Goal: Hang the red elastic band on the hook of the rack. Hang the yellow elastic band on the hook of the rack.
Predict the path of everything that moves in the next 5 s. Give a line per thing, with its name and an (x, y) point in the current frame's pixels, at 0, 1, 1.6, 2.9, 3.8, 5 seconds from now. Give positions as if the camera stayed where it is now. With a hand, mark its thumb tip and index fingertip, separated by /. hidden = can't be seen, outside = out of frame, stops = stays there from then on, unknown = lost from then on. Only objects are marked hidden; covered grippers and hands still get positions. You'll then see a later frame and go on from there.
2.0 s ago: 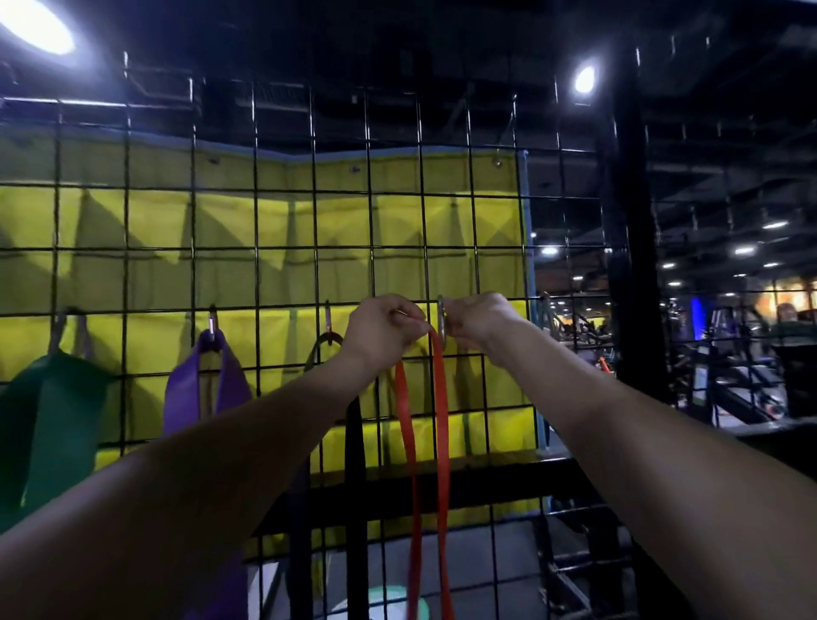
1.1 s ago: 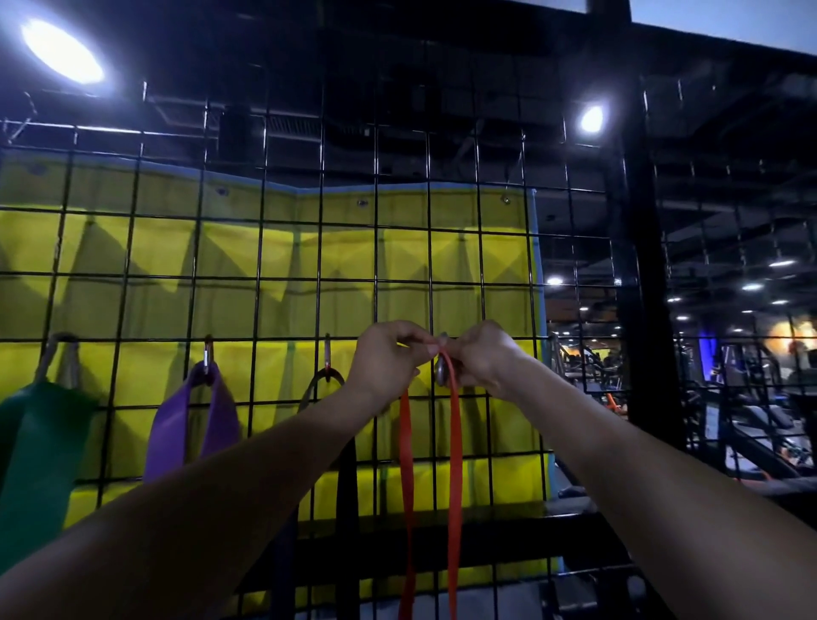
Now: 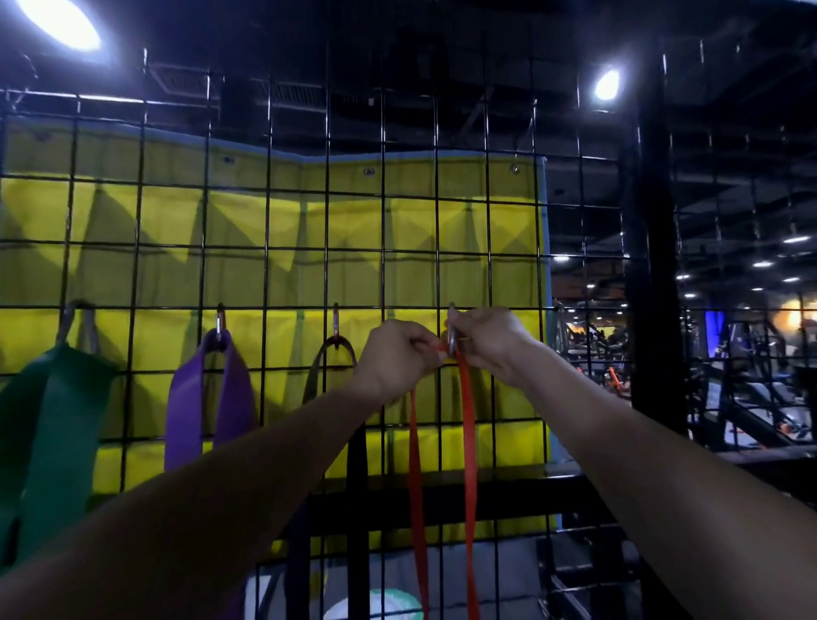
red elastic band: (470, 473) (510, 604) outside outside outside outside
left hand: (443, 354)/(442, 348) outside/(464, 618) outside outside outside unknown
right hand: (445, 313)/(446, 332) outside outside outside outside unknown

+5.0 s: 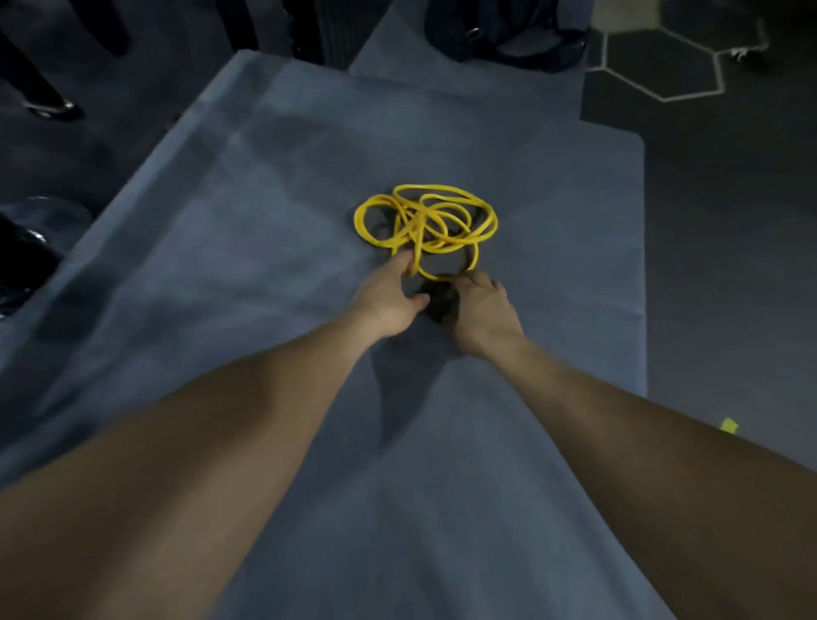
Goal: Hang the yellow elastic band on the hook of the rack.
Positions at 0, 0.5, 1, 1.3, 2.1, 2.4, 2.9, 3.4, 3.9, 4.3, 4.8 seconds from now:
yellow elastic band: (428, 226) (382, 234) hidden hidden hidden hidden hidden hidden hidden hidden hidden
left hand: (429, 296)/(420, 264) (321, 102)/(325, 152) unknown
right hand: (449, 310)/(451, 281) (390, 222)/(402, 176) unknown

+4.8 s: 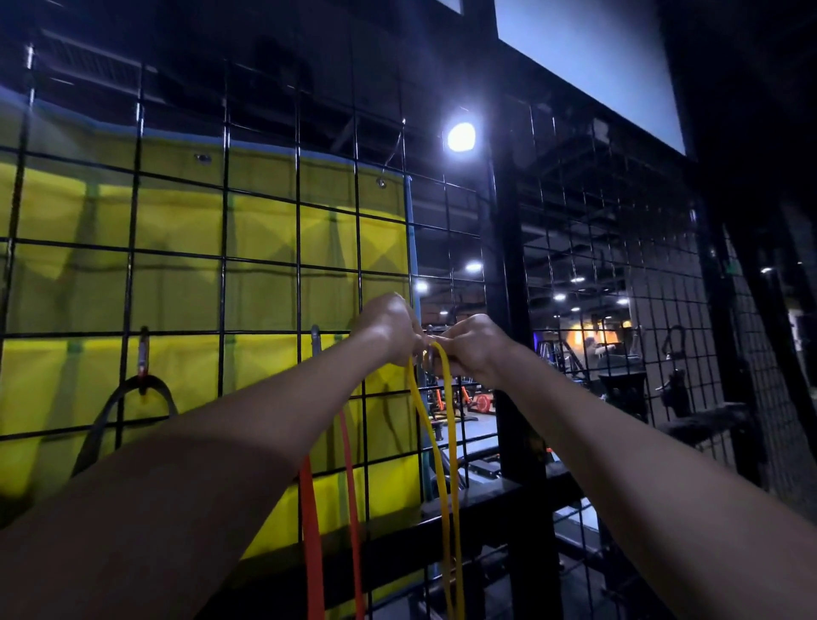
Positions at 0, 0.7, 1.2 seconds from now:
yellow elastic band: (449, 479) (462, 498) outside
left hand: (430, 342)/(421, 342) (422, 368)/(424, 375) (470, 474)/(445, 443)
right hand: (426, 340)/(430, 346) (434, 343)/(430, 355) (489, 488)/(482, 481)

